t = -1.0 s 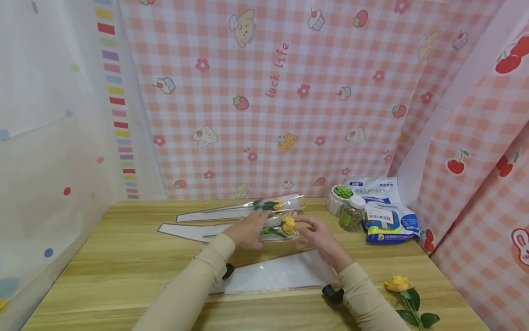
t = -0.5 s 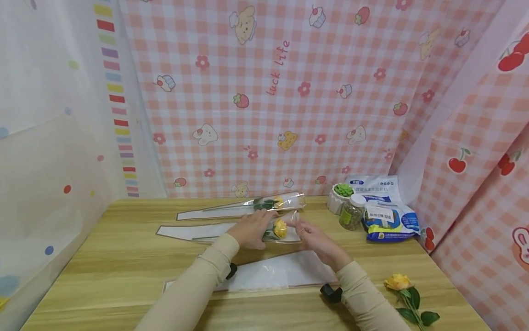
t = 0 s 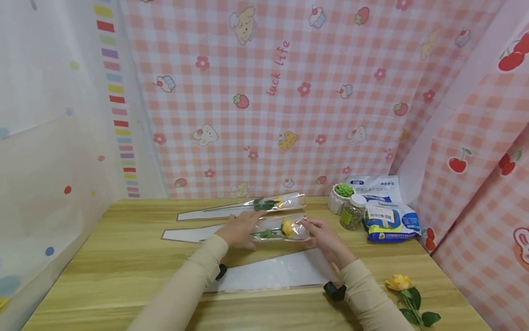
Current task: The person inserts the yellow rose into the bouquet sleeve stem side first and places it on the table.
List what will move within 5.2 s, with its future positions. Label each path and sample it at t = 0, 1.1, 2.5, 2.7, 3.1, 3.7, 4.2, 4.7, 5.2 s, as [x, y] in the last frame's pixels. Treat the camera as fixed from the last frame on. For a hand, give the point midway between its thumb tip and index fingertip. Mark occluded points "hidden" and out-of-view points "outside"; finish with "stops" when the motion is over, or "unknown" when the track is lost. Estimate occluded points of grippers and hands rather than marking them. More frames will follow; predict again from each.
clear bouquet sleeve with white backing: [258, 276] [258, 276] [258, 276] [252, 273] [248, 268] stops
left hand: [261, 227] [227, 228] [200, 266] [199, 265] [202, 268] stops
right hand: [297, 220] [302, 215] [307, 256] [309, 258] [310, 257] [312, 245] [308, 229] [307, 229] [304, 239]

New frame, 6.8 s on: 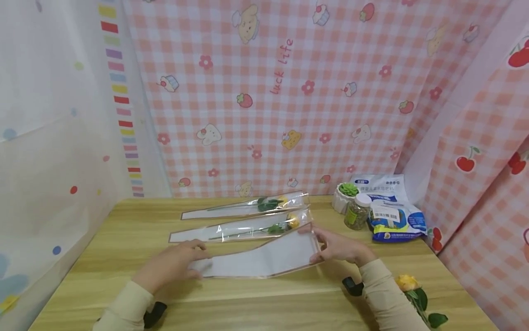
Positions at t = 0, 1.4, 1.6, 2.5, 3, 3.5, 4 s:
clear bouquet sleeve with white backing: [247, 264] [244, 272] [244, 275] [241, 271] [238, 272] stops
left hand: [210, 265] [295, 254] [296, 256] [290, 253] [286, 247] [282, 246] [280, 246]
right hand: [302, 242] [293, 242] [292, 244] [293, 241] [295, 237] [320, 231] [363, 235]

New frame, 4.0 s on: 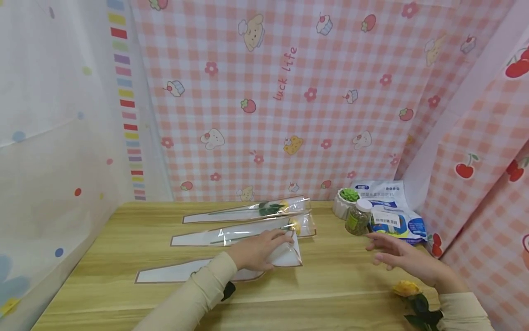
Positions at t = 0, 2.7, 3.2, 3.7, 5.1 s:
yellow rose: [418, 305] hidden [422, 279] [432, 264] [437, 231]

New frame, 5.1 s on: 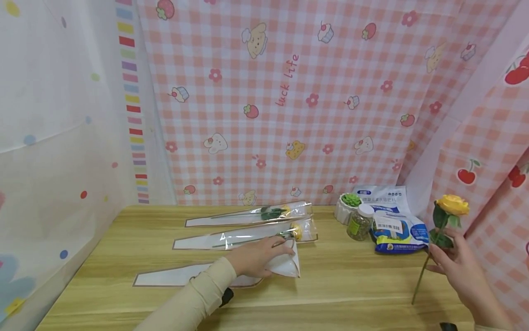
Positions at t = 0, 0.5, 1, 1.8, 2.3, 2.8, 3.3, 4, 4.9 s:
yellow rose: [438, 235] [442, 230] [438, 224] [424, 214] [415, 209] [411, 204] [405, 204] [396, 205] [367, 212]
right hand: [424, 233] [424, 224] [420, 219] [409, 210] [400, 204] [395, 202] [392, 202] [382, 204] [358, 212]

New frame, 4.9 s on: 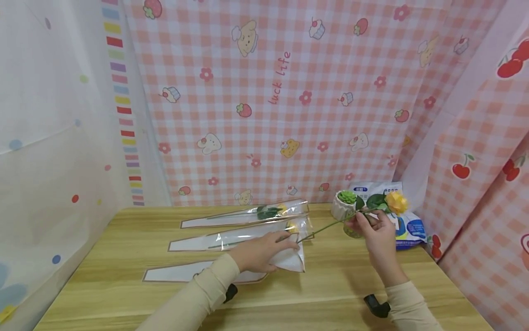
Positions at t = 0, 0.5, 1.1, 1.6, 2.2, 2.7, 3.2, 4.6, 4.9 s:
yellow rose: [362, 210] [353, 216] [339, 221] [331, 226] [322, 230] [319, 230] [318, 232] [312, 235] [306, 237]
left hand: [287, 254] [286, 249] [287, 246] [290, 246] [292, 245] [290, 242] [288, 237] [284, 241] [285, 242]
right hand: [353, 209] [344, 214] [333, 220] [324, 224] [316, 227] [314, 228] [314, 231] [330, 217] [325, 221]

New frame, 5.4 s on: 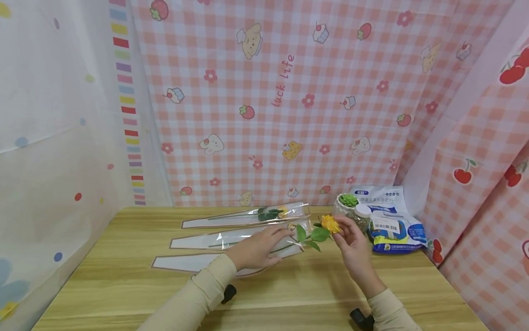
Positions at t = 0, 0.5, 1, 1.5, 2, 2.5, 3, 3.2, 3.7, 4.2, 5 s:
clear bouquet sleeve with white backing: [239, 271] [238, 269] [224, 256] [224, 257] [222, 256] [225, 259] [226, 260] [225, 260] [224, 260] [224, 257] [227, 255]
yellow rose: [309, 237] [306, 236] [309, 234] [303, 235] [297, 239] [298, 242] [298, 242] [296, 242] [290, 243] [284, 246] [276, 257]
right hand: [330, 223] [326, 223] [331, 221] [323, 227] [314, 231] [311, 237] [314, 234] [312, 235] [308, 234] [298, 237] [293, 246]

